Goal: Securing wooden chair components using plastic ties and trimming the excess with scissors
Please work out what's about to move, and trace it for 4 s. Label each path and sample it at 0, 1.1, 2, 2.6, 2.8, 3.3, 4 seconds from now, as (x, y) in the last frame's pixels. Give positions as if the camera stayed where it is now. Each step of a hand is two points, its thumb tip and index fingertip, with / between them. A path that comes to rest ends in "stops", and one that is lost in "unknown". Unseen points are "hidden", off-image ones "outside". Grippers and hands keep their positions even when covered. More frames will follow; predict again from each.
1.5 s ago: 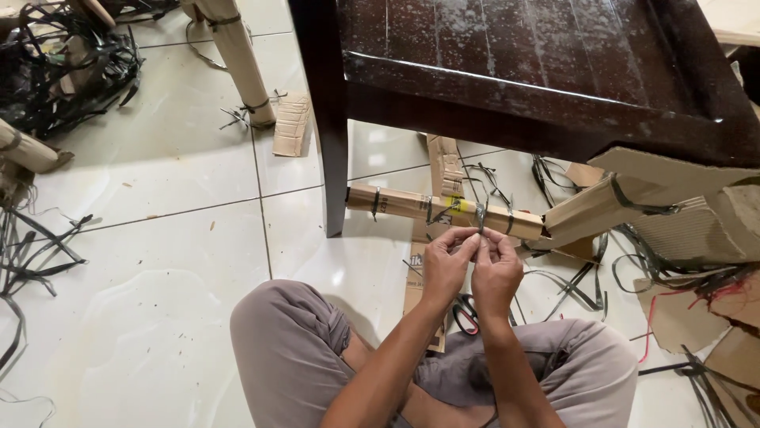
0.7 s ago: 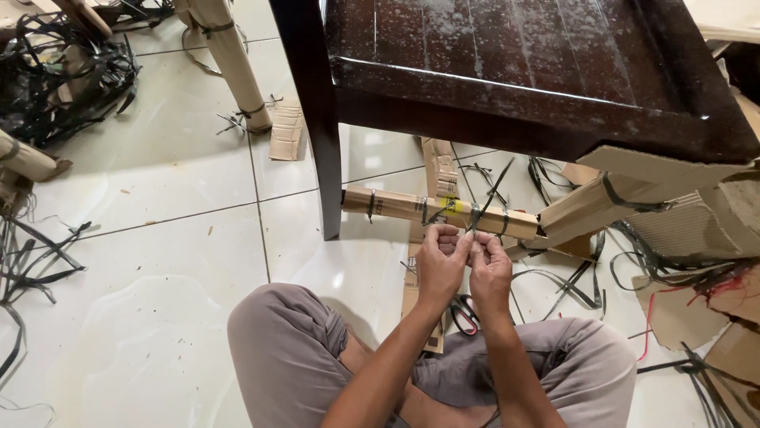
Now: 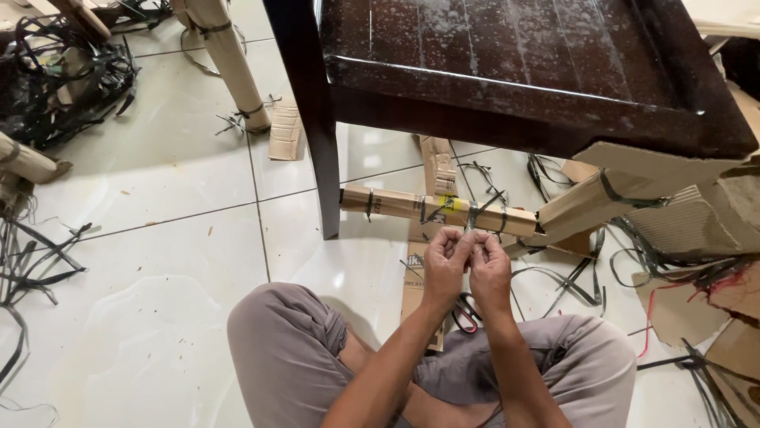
black plastic tie strip: (471, 221) (473, 230) (470, 224) (472, 221) (489, 210) (477, 216) (479, 220)
left hand: (470, 235)/(468, 238) (442, 231)/(428, 225) (460, 209)/(472, 227) (470, 207)/(475, 231) (503, 204)/(483, 222) (495, 181)/(484, 209) (480, 219)/(476, 215)

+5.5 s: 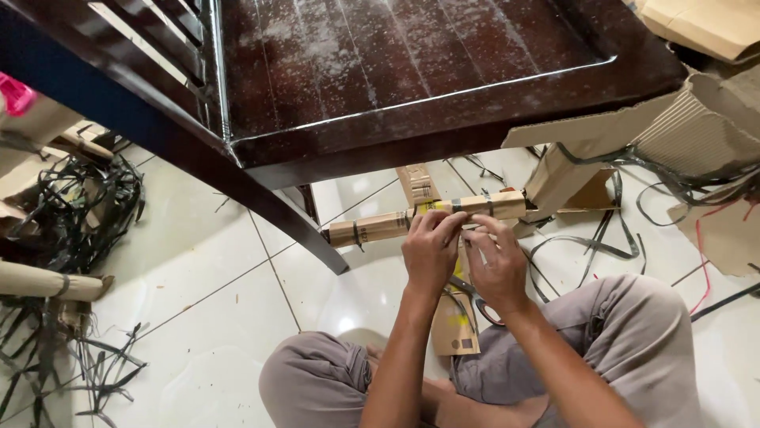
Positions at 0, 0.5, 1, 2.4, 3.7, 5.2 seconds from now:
left hand: (459, 224)/(464, 216) (455, 227)/(457, 224) (451, 228)/(453, 225) (447, 223)/(446, 225) (450, 205)/(451, 205) (458, 240)/(462, 242)
right hand: (468, 235)/(463, 234) (465, 228)/(465, 225) (456, 231)/(456, 226) (465, 231)/(463, 233) (475, 257)/(465, 259) (492, 311)/(486, 288)

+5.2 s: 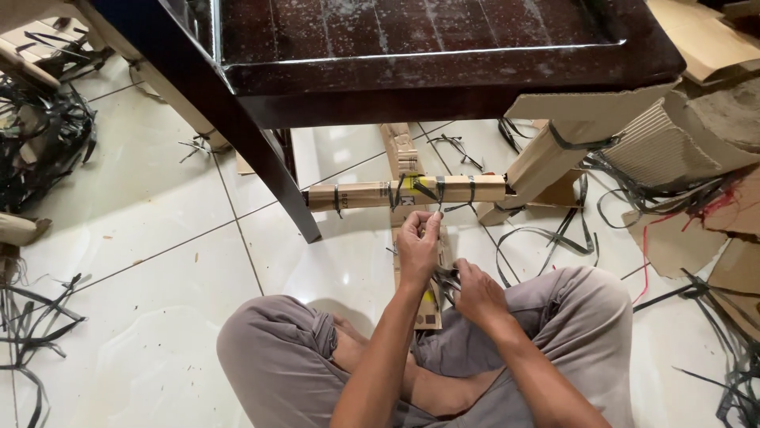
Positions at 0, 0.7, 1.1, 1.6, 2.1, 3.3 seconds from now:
scissors with black and red handles: (449, 282) (489, 276) (488, 274) (485, 264) (473, 247) (472, 262)
left hand: (437, 216)/(441, 219) (433, 214)/(436, 222) (434, 216)/(438, 217) (434, 218)/(437, 218) (436, 217)/(439, 216) (416, 225)/(422, 225)
right hand: (458, 291)/(455, 269) (514, 303)/(489, 281) (497, 297)/(488, 275) (491, 284)/(483, 265) (481, 266)/(471, 248) (472, 281)/(466, 258)

